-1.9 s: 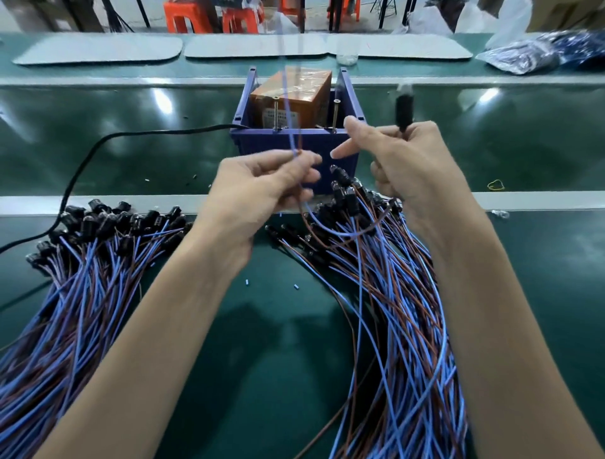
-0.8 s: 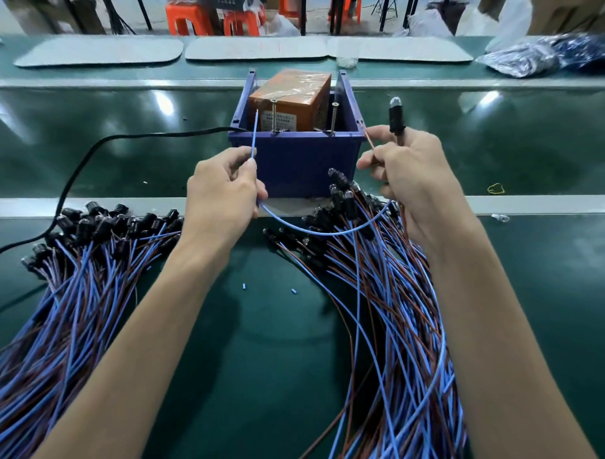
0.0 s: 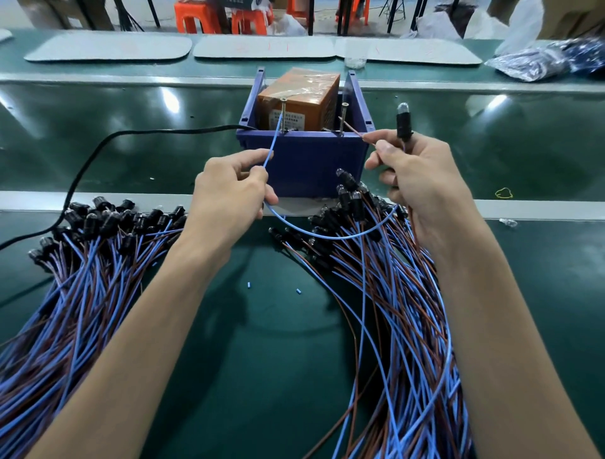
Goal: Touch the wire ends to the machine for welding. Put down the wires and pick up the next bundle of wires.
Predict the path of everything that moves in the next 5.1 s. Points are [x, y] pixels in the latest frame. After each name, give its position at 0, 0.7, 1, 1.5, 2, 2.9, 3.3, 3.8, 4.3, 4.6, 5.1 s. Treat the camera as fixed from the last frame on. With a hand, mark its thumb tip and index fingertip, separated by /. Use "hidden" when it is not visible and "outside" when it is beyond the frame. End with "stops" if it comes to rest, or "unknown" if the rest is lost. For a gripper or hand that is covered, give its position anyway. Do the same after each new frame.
small bulb socket with blue and brown wires: [354, 237] [356, 239] [356, 240] [357, 240] [358, 271] [407, 260] [395, 280] hidden hidden hidden hidden
small bulb socket with blue and brown wires: hidden hidden hidden hidden hidden hidden hidden hidden [133, 280] [184, 272] [363, 186]
left hand: [255, 166]/[274, 146] [265, 165]/[285, 153] [266, 166]/[287, 155] [268, 168]/[286, 155] [264, 195]/[270, 223] [419, 337]/[391, 336] [242, 249]/[228, 237] [188, 253]/[173, 240] [193, 226]/[191, 220] [270, 148]/[273, 136] [368, 135]/[385, 179]
right hand: [380, 144]/[362, 136] [383, 149]/[364, 142] [381, 151]/[363, 146] [380, 152]/[360, 147] [361, 138]/[340, 168] [359, 139]/[346, 154] [345, 211]/[351, 210] [332, 178]/[345, 191] [307, 183]/[313, 198] [283, 203]/[280, 187] [345, 105]/[327, 155]

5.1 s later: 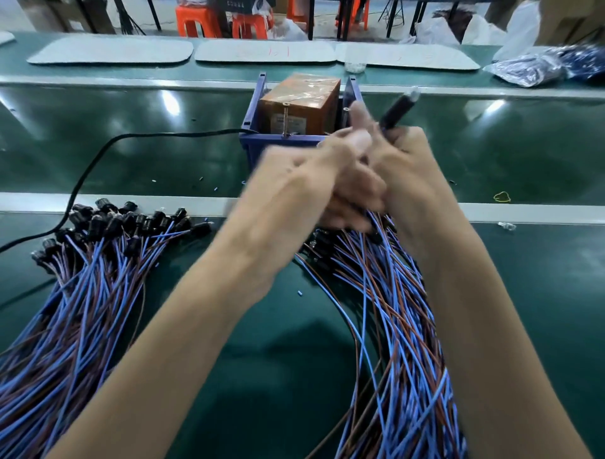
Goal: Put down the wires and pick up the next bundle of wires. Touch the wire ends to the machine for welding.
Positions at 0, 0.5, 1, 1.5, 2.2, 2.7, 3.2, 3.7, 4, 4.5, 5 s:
small bulb socket with blue and brown wires: [364, 189] [367, 205] [370, 278] [361, 232] [356, 237] [359, 242] [359, 247] [365, 274] [371, 284] [372, 291] [370, 290]
left hand: [369, 139]/[386, 182] [251, 141]/[266, 127] [330, 197]/[363, 193] [265, 160]/[280, 137] [264, 174]/[277, 178] [265, 175]/[288, 160] [267, 176]/[289, 165] [309, 162]/[324, 184] [347, 182]/[349, 218] [356, 196]/[346, 235] [347, 214]/[338, 245]
right hand: [346, 110]/[329, 158] [400, 110]/[379, 134] [313, 168]/[315, 187] [380, 150]/[365, 139] [381, 162]/[364, 168] [373, 171]/[348, 170] [361, 168]/[342, 172] [318, 197]/[321, 218] [334, 172]/[332, 181] [347, 164]/[351, 181] [344, 135]/[339, 154]

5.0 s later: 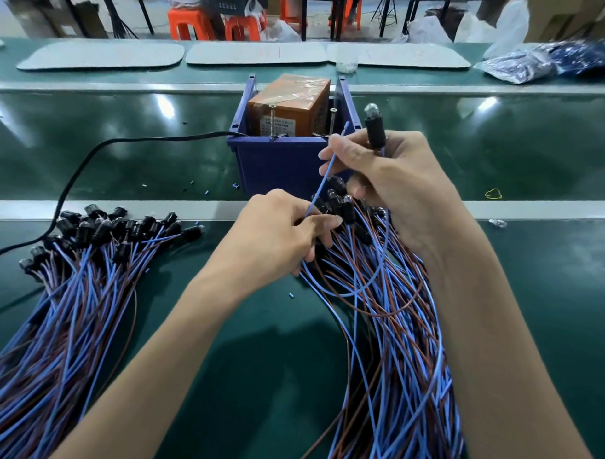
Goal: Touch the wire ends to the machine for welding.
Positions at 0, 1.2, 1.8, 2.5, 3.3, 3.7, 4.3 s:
small bulb socket with blue and brown wires: [359, 291] [361, 285] [346, 272] [351, 232] [344, 242] stops
left hand: [336, 215]/[327, 246] [339, 208]/[331, 244] [291, 137]/[313, 158] [246, 158]/[265, 144] [252, 174]/[263, 156] [254, 176]/[270, 160] [257, 180]/[279, 167]
right hand: [329, 135]/[325, 155] [371, 120]/[365, 133] [310, 193]/[306, 221] [383, 153]/[370, 130] [359, 162]/[343, 143] [360, 163]/[341, 146] [362, 163]/[341, 148]

